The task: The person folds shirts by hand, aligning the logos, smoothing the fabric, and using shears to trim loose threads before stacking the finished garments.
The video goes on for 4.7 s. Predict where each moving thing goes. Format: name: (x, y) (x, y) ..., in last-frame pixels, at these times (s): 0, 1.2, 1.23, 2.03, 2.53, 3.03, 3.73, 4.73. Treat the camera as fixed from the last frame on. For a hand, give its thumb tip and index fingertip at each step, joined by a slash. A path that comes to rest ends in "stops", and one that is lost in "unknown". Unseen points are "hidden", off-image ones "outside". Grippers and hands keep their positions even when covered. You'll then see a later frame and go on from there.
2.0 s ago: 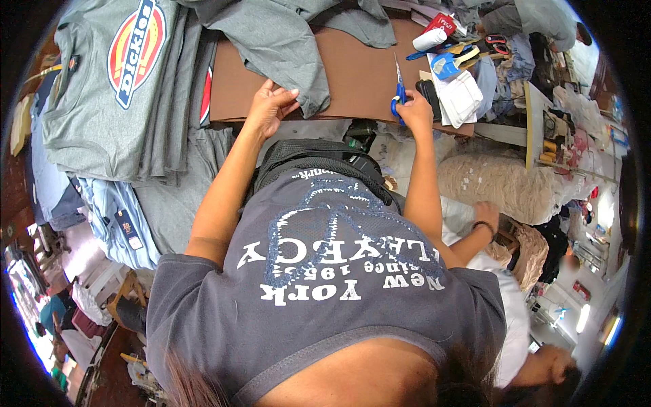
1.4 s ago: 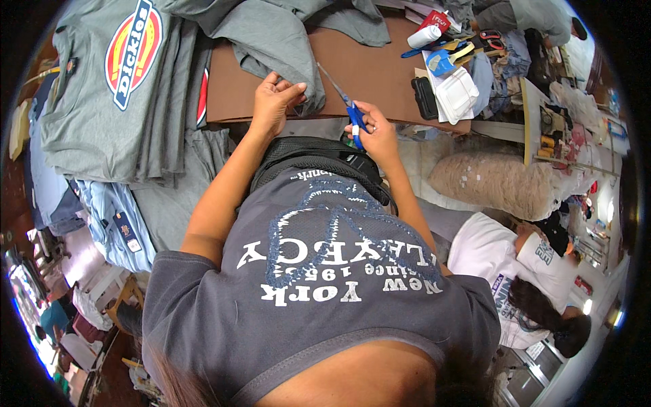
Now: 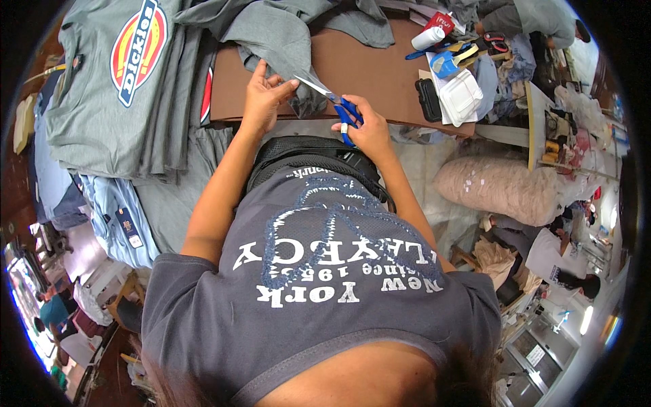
blue-handled scissors: (334, 99) (330, 95) (330, 95) (327, 89) (324, 85) (321, 81) (318, 71) (333, 94)
left hand: (297, 82)/(273, 59) (302, 82)/(266, 55) (302, 82)/(266, 55) (299, 77)/(265, 54) (290, 72)/(256, 55) (292, 72)/(260, 53) (296, 73)/(262, 54) (286, 74)/(253, 47)
right hand: (338, 125)/(350, 99) (330, 123)/(343, 95) (330, 123)/(342, 94) (327, 115)/(340, 88) (323, 110)/(337, 84) (321, 105)/(334, 79) (311, 89)/(324, 67) (337, 119)/(349, 94)

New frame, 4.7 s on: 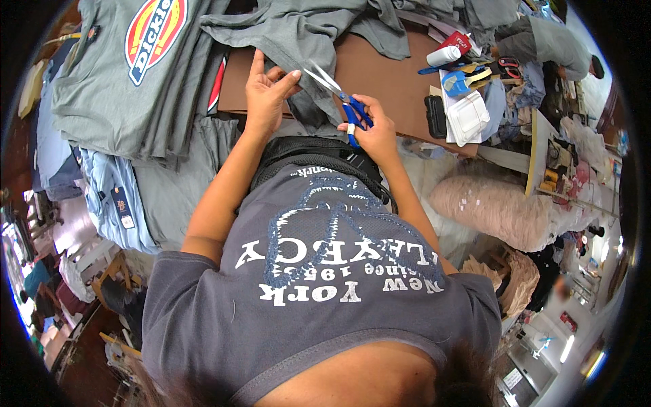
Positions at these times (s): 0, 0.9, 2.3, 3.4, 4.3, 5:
blue-handled scissors: (344, 99) (337, 99) (323, 89) (335, 86) (413, 94) (412, 90)
gray Dickies T-shirt: (303, 43) (302, 44) (297, 42) (301, 41) (333, 45) (324, 45)
left hand: (300, 73)/(271, 42) (295, 76)/(273, 52) (286, 76)/(266, 49) (272, 63)/(270, 60) (386, 106)/(398, 84) (345, 56)/(334, 31)
right hand: (345, 125)/(359, 101) (337, 125)/(350, 99) (324, 114)/(335, 86) (324, 100)/(335, 79) (410, 86)/(414, 72) (336, 122)/(330, 99)

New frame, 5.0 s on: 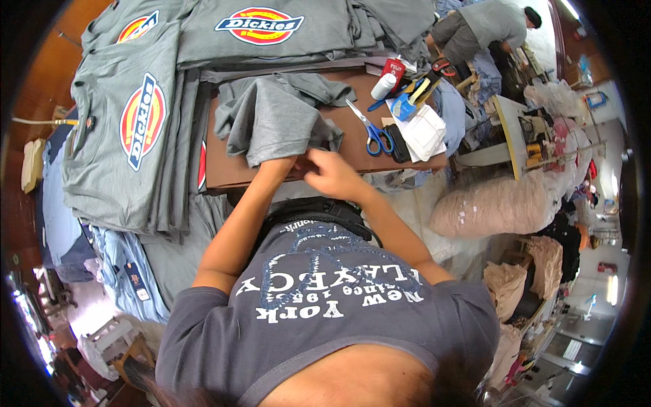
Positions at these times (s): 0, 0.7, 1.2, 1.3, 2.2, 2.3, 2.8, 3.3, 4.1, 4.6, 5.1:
gray Dickies T-shirt: (280, 114) (269, 105) (274, 116) (277, 123) (371, 216) (353, 212) (304, 214) (273, 189) (272, 209) (297, 214) (288, 208)
left hand: (301, 118)/(287, 99) (233, 105)/(214, 89) (180, 128)/(155, 118) (170, 155)/(141, 146) (182, 258)/(101, 240) (270, 175)/(253, 144) (278, 205)/(289, 199) (226, 190)/(246, 181) (214, 190)/(244, 180) (183, 207)/(211, 200) (215, 209)/(224, 201)
right hand: (303, 176)/(294, 158) (287, 110)/(288, 95) (328, 125)/(328, 115) (331, 140)/(330, 130) (354, 201)/(347, 197) (350, 206)/(343, 204) (353, 196)/(342, 191) (355, 169)/(334, 168) (279, 213)/(270, 198) (419, 163)/(399, 153) (369, 192)/(359, 193)

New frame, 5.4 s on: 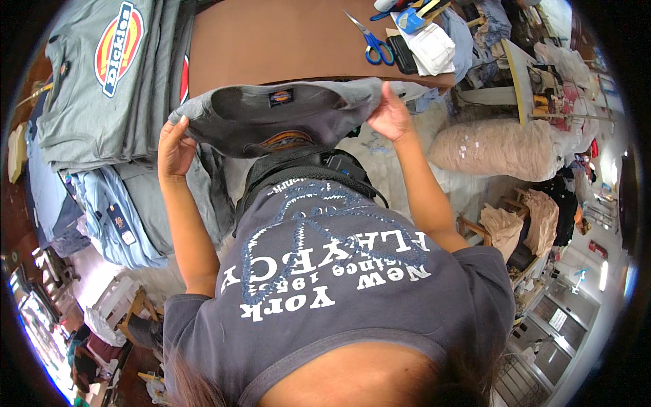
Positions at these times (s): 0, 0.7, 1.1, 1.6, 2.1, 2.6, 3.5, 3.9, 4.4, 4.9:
gray Dickies T-shirt: (280, 120) (303, 69) (290, 39) (282, 52) (279, 51) (279, 46) (284, 27) (284, 37) (278, 51) (278, 51)
left hand: (187, 118)/(195, 107) (149, 90)/(164, 79) (159, 31)/(168, 27) (210, 23)/(214, 26) (217, 30)/(232, 15) (214, 23)/(226, 18) (191, 45)/(178, 36) (206, 26)/(195, 19) (235, 45)/(233, 37) (247, 39)/(230, 22)
right hand: (389, 83)/(366, 78) (423, 23)/(403, 15) outside outside/(339, 2) (327, 7)/outside outside (416, 24)/(418, 22) (390, 8)/(391, 8) (310, 37)/(309, 22) (324, 33)/(326, 14)

